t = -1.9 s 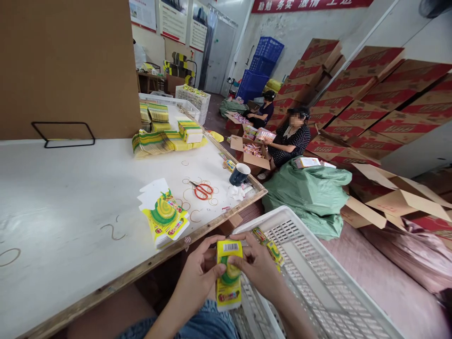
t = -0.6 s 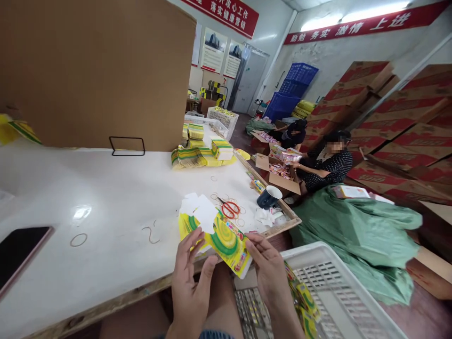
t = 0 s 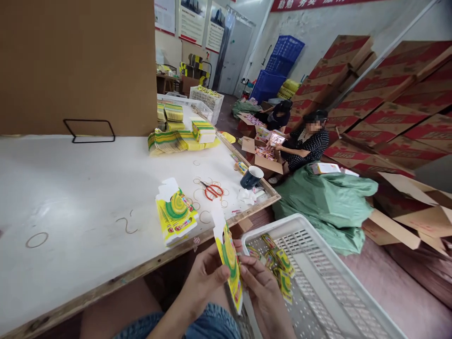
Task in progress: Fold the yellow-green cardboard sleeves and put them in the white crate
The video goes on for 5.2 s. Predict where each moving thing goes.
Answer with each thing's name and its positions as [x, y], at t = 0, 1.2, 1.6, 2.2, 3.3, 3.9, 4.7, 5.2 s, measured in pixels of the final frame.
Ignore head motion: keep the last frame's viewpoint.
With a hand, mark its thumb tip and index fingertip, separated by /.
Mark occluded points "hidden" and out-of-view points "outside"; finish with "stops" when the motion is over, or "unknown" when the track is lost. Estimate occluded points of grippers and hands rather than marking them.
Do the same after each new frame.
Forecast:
yellow-green cardboard sleeve: [228, 259] [244, 280] [245, 284] [237, 279] [276, 248] hidden hidden hidden
yellow-green cardboard sleeve: [177, 209] [177, 209] [177, 209] [177, 209] [177, 209] [178, 204] [218, 255] [226, 252]
left hand: [231, 269]/[237, 244] [241, 275]/[237, 250] [243, 276]/[240, 246] [235, 270]/[233, 244] [220, 254]/[219, 229] [187, 236]/[180, 215] [219, 263]/[222, 231] [225, 253]/[224, 236]
right hand: [242, 267]/[238, 260] [250, 263]/[245, 255] [254, 258]/[243, 251] [239, 264]/[237, 246] [260, 241]/[261, 239] [185, 212]/[186, 206] [228, 256]/[223, 246] [231, 256]/[233, 261]

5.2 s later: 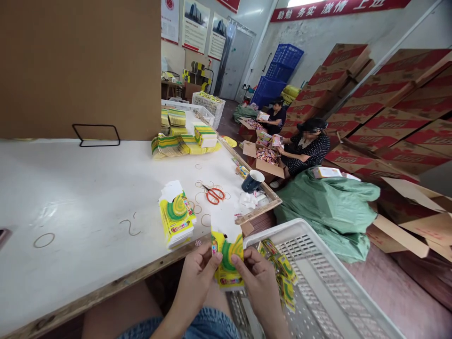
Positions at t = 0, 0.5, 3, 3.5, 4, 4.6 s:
yellow-green cardboard sleeve: [227, 254] [235, 282] hidden hidden hidden hidden
yellow-green cardboard sleeve: [177, 210] [177, 210] [179, 209] [192, 200] [241, 256] [246, 269]
left hand: [226, 255]/[225, 239] [233, 278]/[231, 254] unknown
right hand: [232, 258]/[234, 264] [244, 259]/[240, 260] [182, 215]/[189, 209] [201, 209]/[200, 209] [250, 259]/[249, 253] [246, 275]/[246, 269]

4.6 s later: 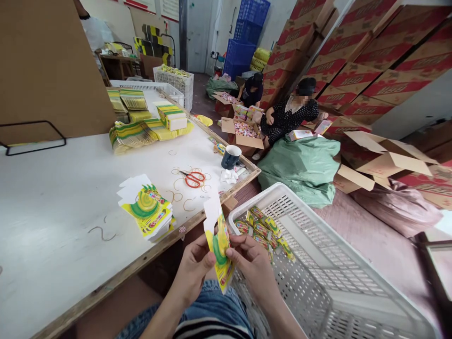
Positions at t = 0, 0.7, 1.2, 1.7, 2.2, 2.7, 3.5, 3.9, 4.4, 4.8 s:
yellow-green cardboard sleeve: [220, 247] [217, 243] [229, 262] [228, 259] [228, 258] [229, 262] hidden hidden hidden hidden
yellow-green cardboard sleeve: [147, 205] [147, 205] [147, 205] [147, 205] [147, 205] [147, 205] [147, 205] [168, 206] [205, 238] [209, 237]
left hand: [215, 256]/[221, 233] [216, 238]/[217, 233] [226, 260]/[221, 238] [227, 255]/[222, 233] [227, 256]/[224, 232] [227, 259]/[223, 235] [170, 232]/[151, 213] [155, 238]/[137, 218] [197, 239]/[204, 226] [205, 237]/[189, 219]
right hand: [226, 249]/[226, 243] [227, 247]/[228, 256] [235, 242]/[231, 241] [238, 237]/[229, 237] [231, 248]/[229, 232] [232, 241]/[232, 237] [191, 208]/[192, 202] [182, 205]/[183, 206] [212, 243]/[211, 240] [217, 240]/[219, 228]

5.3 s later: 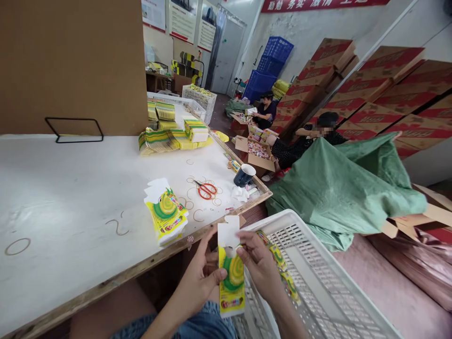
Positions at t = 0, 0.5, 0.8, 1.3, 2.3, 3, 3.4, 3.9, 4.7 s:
yellow-green cardboard sleeve: [166, 209] [166, 209] [166, 209] [166, 209] [210, 246] [230, 275] [230, 271] [227, 271] [227, 275]
left hand: [229, 270]/[221, 233] [227, 265]/[226, 242] [228, 264]/[224, 241] [187, 236]/[175, 214] [207, 243]/[210, 228] [229, 269]/[223, 248] [228, 264]/[223, 236] [227, 264]/[225, 239] [228, 263]/[226, 238]
right hand: [238, 248]/[233, 241] [231, 257]/[231, 242] [232, 253]/[229, 242] [223, 222]/[223, 215] [220, 251]/[220, 254] [238, 254]/[233, 253] [244, 246]/[237, 234] [233, 254]/[229, 242] [233, 255]/[229, 244]

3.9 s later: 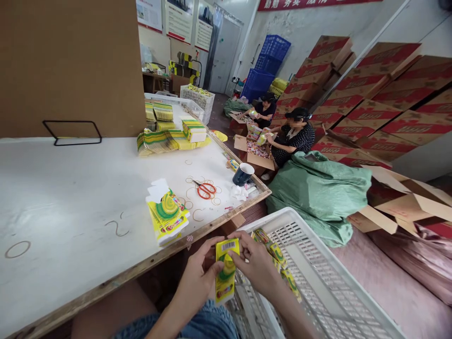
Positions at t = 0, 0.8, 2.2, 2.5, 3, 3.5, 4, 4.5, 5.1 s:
yellow-green cardboard sleeve: [167, 209] [167, 209] [206, 242] [219, 253] [228, 271] [225, 265] [224, 265] [231, 267] hidden
yellow-green cardboard sleeve: hidden hidden [166, 210] [166, 210] [166, 210] [166, 210] [166, 210] [166, 210] [180, 206]
left hand: [225, 262]/[224, 238] [226, 261]/[224, 237] [202, 239]/[207, 229] [213, 249]/[203, 223] [227, 266]/[222, 231] [225, 263]/[225, 236] [225, 262]/[224, 236] [224, 258]/[224, 235] [178, 234]/[168, 212]
right hand: [232, 252]/[228, 241] [232, 253]/[228, 243] [214, 246]/[214, 250] [224, 251]/[228, 229] [239, 241]/[233, 228] [232, 253]/[229, 239] [231, 255]/[229, 241] [244, 243]/[240, 240] [193, 210]/[193, 210]

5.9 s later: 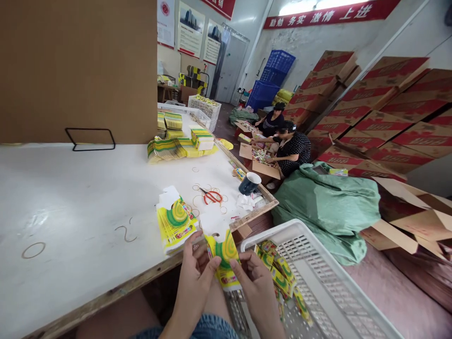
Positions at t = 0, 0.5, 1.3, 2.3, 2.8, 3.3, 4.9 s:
yellow-green cardboard sleeve: [223, 254] [239, 282] [234, 279] [235, 287] [259, 251] hidden hidden
yellow-green cardboard sleeve: [177, 218] [177, 218] [177, 218] [177, 218] [177, 218] hidden [239, 285]
left hand: [219, 254]/[205, 230] [238, 279]/[229, 244] [234, 273]/[231, 246] [235, 276]/[231, 252] [225, 269]/[226, 243] [189, 248]/[183, 227] [238, 284]/[234, 250]
right hand: [230, 261]/[231, 260] [245, 256]/[240, 260] [239, 265]/[239, 252] [243, 260]/[240, 256] [268, 249]/[264, 246] unknown

